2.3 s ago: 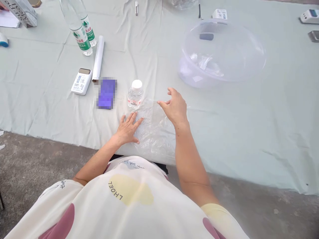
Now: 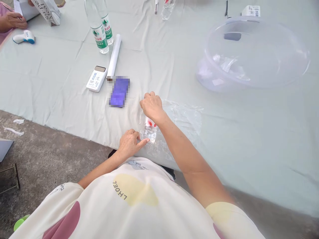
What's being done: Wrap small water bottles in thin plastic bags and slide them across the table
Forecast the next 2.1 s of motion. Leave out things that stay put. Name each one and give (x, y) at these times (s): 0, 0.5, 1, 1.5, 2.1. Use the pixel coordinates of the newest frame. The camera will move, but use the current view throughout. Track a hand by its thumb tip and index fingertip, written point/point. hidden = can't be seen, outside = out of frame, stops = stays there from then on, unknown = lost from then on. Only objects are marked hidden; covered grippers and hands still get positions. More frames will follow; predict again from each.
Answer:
small water bottle with red-and-white label: (150, 125) (153, 123) (162, 124) (166, 126) (181, 131)
thin clear plastic sheet: (170, 129) (170, 133) (181, 137) (188, 136) (185, 127)
left hand: (147, 139)/(139, 141) (149, 140)/(144, 141) (157, 145)/(158, 146) (166, 151)/(171, 150) (193, 167)/(200, 160)
right hand: (143, 104)/(140, 108) (156, 106)/(149, 109) (172, 115)/(164, 111) (176, 118)/(168, 112) (183, 126)/(182, 120)

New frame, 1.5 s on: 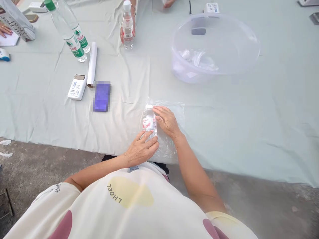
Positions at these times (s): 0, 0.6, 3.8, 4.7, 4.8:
small water bottle with red-and-white label: (149, 123) (163, 125) hidden (139, 11) (139, 11)
small water bottle with red-and-white label: (128, 27) (128, 27) (128, 27) (125, 57) (124, 71)
thin clear plastic sheet: (163, 129) (163, 121) hidden (140, 9) (140, 9)
left hand: (153, 147)/(157, 145) (179, 158)/(186, 150) (162, 121)/(168, 125) stops
right hand: (156, 114)/(150, 109) (164, 120)/(163, 115) unknown

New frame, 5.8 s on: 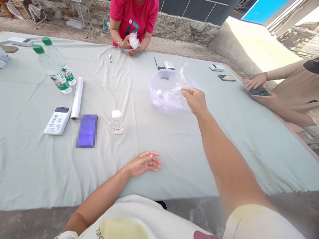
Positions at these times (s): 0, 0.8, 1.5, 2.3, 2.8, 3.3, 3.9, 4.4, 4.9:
thin clear plastic sheet: (182, 81) (144, 158) (140, 161) (137, 156) (143, 152) (148, 156) (150, 155) (153, 157) (143, 158)
left hand: (154, 156)/(158, 156) (139, 153)/(136, 149) (129, 162)/(134, 159) (128, 179)/(127, 155) (122, 164)/(124, 153) (126, 162)/(123, 158) (119, 179)/(118, 180) (138, 166)/(145, 167) (128, 165)/(127, 149)
right hand: (181, 95)/(178, 95) (149, 161)/(148, 160) (154, 165)/(151, 161) (164, 155)/(162, 152) (163, 140)/(162, 142) (165, 147)/(163, 149) (136, 145)/(137, 136) (131, 147)/(132, 136) (135, 149)/(136, 135)

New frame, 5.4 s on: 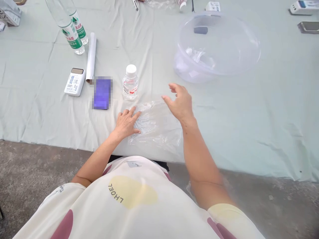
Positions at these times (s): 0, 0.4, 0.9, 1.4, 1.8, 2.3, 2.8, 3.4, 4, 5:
small water bottle with red-and-white label: (131, 83) (132, 80) (144, 122) (138, 118) (138, 117) (140, 117) (144, 116) (161, 119) (182, 127) (168, 133)
thin clear plastic sheet: (156, 124) (156, 124) (156, 124) (156, 124) (156, 124) (156, 124) (160, 119) (167, 117) (177, 126) (165, 129)
left hand: (139, 132)/(140, 112) (138, 134)/(139, 109) (136, 132)/(140, 105) (132, 133)/(137, 105) (131, 133)/(137, 110) (130, 135)/(124, 135) (141, 137)/(142, 140) (163, 150)/(171, 150) (170, 135)/(164, 127) (147, 141)/(148, 125)
right hand: (163, 96)/(168, 85) (125, 88)/(131, 81) (144, 119)/(142, 122) (135, 116)/(142, 123) (134, 116)/(142, 123) (139, 119)/(149, 113) (147, 130)/(148, 121) (155, 118)/(152, 112) (183, 133)/(180, 125) (185, 117)/(180, 116)

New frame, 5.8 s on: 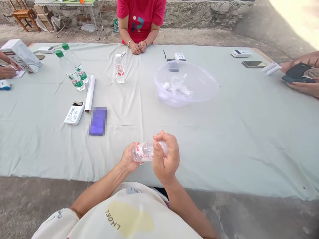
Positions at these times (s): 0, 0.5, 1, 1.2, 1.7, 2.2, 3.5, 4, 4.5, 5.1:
small water bottle with red-and-white label: (120, 69) (120, 69) (120, 69) (120, 69) (120, 69) (123, 81) (127, 123) stops
small water bottle with red-and-white label: (149, 151) (146, 129) (149, 84) (148, 80) (145, 46) stops
thin clear plastic sheet: (149, 151) (145, 128) (147, 84) (146, 80) (144, 45) stops
thin clear plastic sheet: hidden hidden hidden hidden hidden hidden hidden hidden (194, 82) (156, 134)
crumpled clear plastic sheet: hidden hidden hidden hidden hidden hidden hidden hidden (196, 82) (172, 131)
left hand: (139, 142)/(140, 147) (136, 125)/(141, 127) (140, 125)/(145, 124) (141, 126)/(146, 126) (142, 125)/(147, 126) (144, 128)/(148, 128) (146, 131)/(149, 129) (146, 130)/(149, 129) (146, 131)/(149, 129) (155, 134)/(155, 133)
right hand: (156, 144)/(158, 134) (146, 119)/(148, 104) (148, 75)/(148, 70) (146, 68)/(146, 65) unknown

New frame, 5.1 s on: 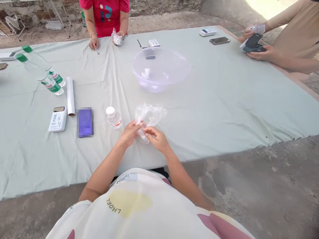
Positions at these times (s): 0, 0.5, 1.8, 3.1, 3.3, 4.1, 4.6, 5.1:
thin clear plastic sheet: (143, 123) (134, 129) (140, 131) (134, 137) stops
crumpled clear plastic sheet: (156, 116) (174, 104) (158, 77) stops
left hand: (142, 123)/(142, 122) (136, 130)/(134, 130) (125, 129)/(130, 133) (111, 137)/(116, 138) (109, 138)/(114, 139) (136, 149)/(142, 148) (126, 153)/(121, 136) (126, 157)/(117, 137)
right hand: (147, 133)/(144, 131) (168, 106)/(169, 103) (151, 127)/(153, 130) (133, 145)/(127, 139) (132, 153)/(126, 136) (135, 145)/(131, 132) (141, 151)/(135, 132) (168, 131)/(166, 126)

